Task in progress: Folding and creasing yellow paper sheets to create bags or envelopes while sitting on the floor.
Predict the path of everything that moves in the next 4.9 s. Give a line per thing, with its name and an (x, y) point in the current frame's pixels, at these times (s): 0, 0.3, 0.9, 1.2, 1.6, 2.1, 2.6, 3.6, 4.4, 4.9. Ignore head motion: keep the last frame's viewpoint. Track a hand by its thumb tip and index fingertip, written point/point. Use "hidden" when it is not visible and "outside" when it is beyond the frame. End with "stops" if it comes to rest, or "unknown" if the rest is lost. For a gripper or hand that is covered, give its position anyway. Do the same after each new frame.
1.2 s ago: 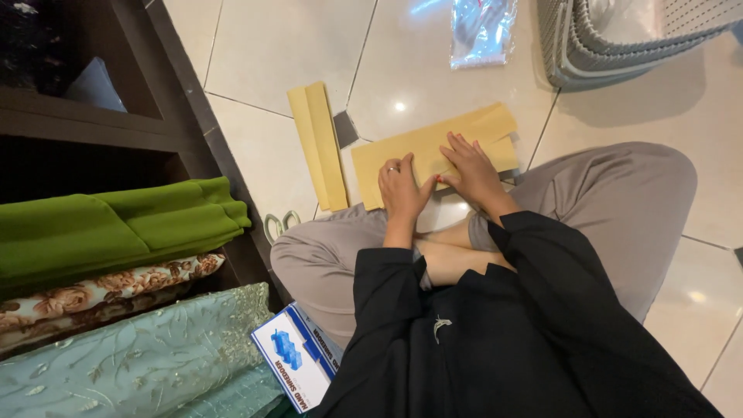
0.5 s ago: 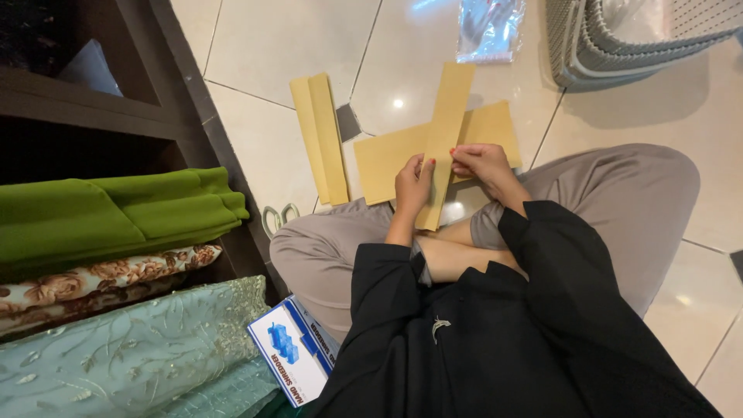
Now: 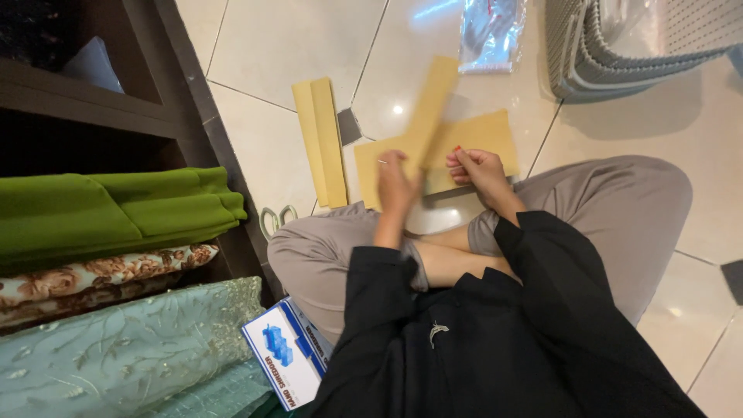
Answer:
folded yellow paper strip: (420, 132) (328, 128) (330, 142) stops
left hand: (419, 170)/(404, 158) (343, 158)/(325, 149) (431, 197)/(425, 170) (436, 205)/(426, 172) (431, 192)/(432, 179) (438, 198)/(431, 178) (422, 190)/(430, 178) (386, 173)/(378, 170) (392, 178)/(382, 176) (391, 180)/(384, 177)
right hand: (456, 149)/(450, 156) (441, 168)/(441, 161) (445, 192)/(435, 169) (447, 201)/(437, 171) (445, 197)/(438, 171) (447, 206)/(438, 170) (449, 191)/(439, 170) (493, 150)/(501, 141) (492, 157)/(502, 150) (494, 145)/(500, 144)

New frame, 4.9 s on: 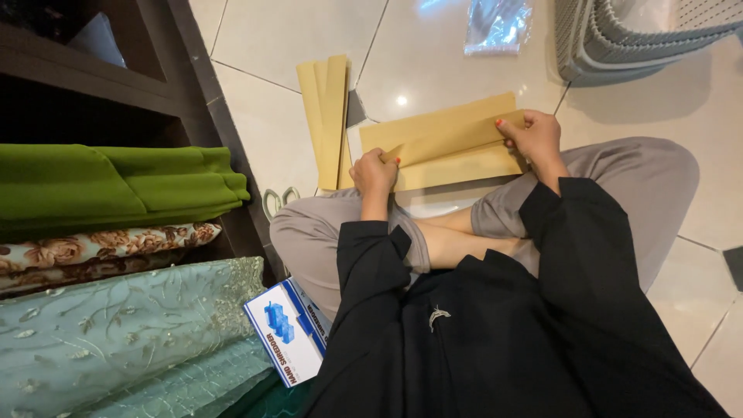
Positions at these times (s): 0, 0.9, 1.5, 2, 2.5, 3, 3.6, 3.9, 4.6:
left hand: (395, 161)/(388, 159) (389, 150)/(384, 152) (388, 151)/(383, 154) (382, 150)/(379, 156) (443, 155)/(431, 127) (450, 155)/(442, 133) (442, 150)/(437, 138) stops
right hand: (500, 126)/(506, 125) (499, 122)/(506, 111) (495, 129)/(502, 125) (500, 125)/(514, 121) (495, 130)/(507, 122) (496, 132)/(516, 131) (495, 129)/(512, 128) (493, 128)/(511, 124) (496, 125)/(519, 135)

